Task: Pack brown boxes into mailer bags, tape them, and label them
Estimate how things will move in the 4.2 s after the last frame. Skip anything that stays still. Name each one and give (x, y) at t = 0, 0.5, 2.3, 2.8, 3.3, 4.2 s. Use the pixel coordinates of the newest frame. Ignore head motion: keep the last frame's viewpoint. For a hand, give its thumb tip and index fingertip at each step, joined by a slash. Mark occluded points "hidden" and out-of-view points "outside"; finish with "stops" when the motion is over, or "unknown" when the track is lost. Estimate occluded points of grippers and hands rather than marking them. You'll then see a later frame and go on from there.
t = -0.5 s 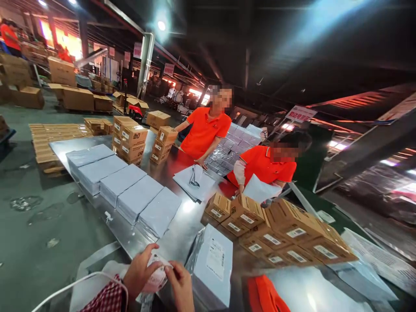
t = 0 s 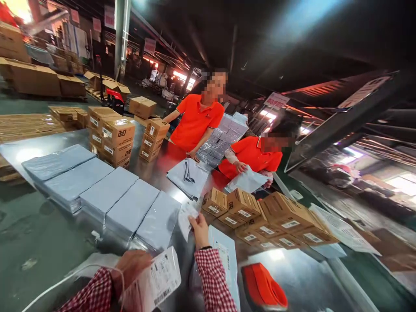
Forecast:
grey mailer parcel: (158, 224) (160, 222) (190, 231) stops
grey mailer parcel: (132, 210) (132, 210) (132, 210) (132, 210) (137, 202) (155, 219)
strip of white shipping labels: (153, 282) (148, 268) (118, 239) (127, 217) (121, 232) (113, 226)
left hand: (149, 263)/(147, 269) (151, 243)/(154, 248) (123, 226)/(125, 219) unknown

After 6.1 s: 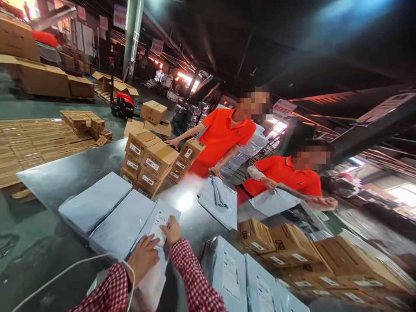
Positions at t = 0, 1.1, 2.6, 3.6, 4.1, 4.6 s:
grey mailer parcel: (156, 236) (199, 255) stops
grey mailer parcel: (124, 224) (124, 224) (123, 218) (164, 239) (173, 230) (173, 230)
strip of white shipping labels: (150, 282) (124, 271) (131, 265) (114, 265) (111, 254) (100, 253)
left hand: (155, 256)/(156, 259) (108, 244)/(112, 232) (124, 238)/(127, 241) (108, 241)/(114, 236) (106, 229)/(111, 232) (99, 246)/(98, 234)

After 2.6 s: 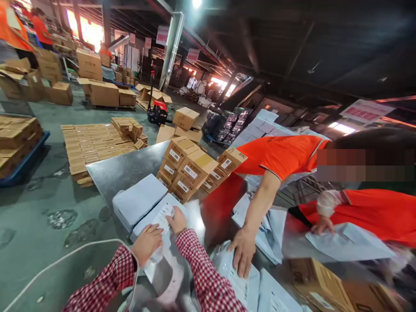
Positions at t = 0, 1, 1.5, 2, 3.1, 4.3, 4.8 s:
grey mailer parcel: (159, 221) (198, 254) (207, 247) stops
strip of white shipping labels: (166, 273) (152, 267) (156, 257) (143, 252) (145, 233) hidden hidden
left hand: (160, 242)/(162, 245) (148, 242)/(151, 238) (154, 231)/(155, 235) (143, 245)/(142, 233) (131, 225)/(130, 239) unknown
right hand: (169, 216)/(171, 207) (205, 244)/(212, 231) (175, 271)/(175, 236) (144, 251)/(141, 247) (169, 196)/(169, 199) unknown

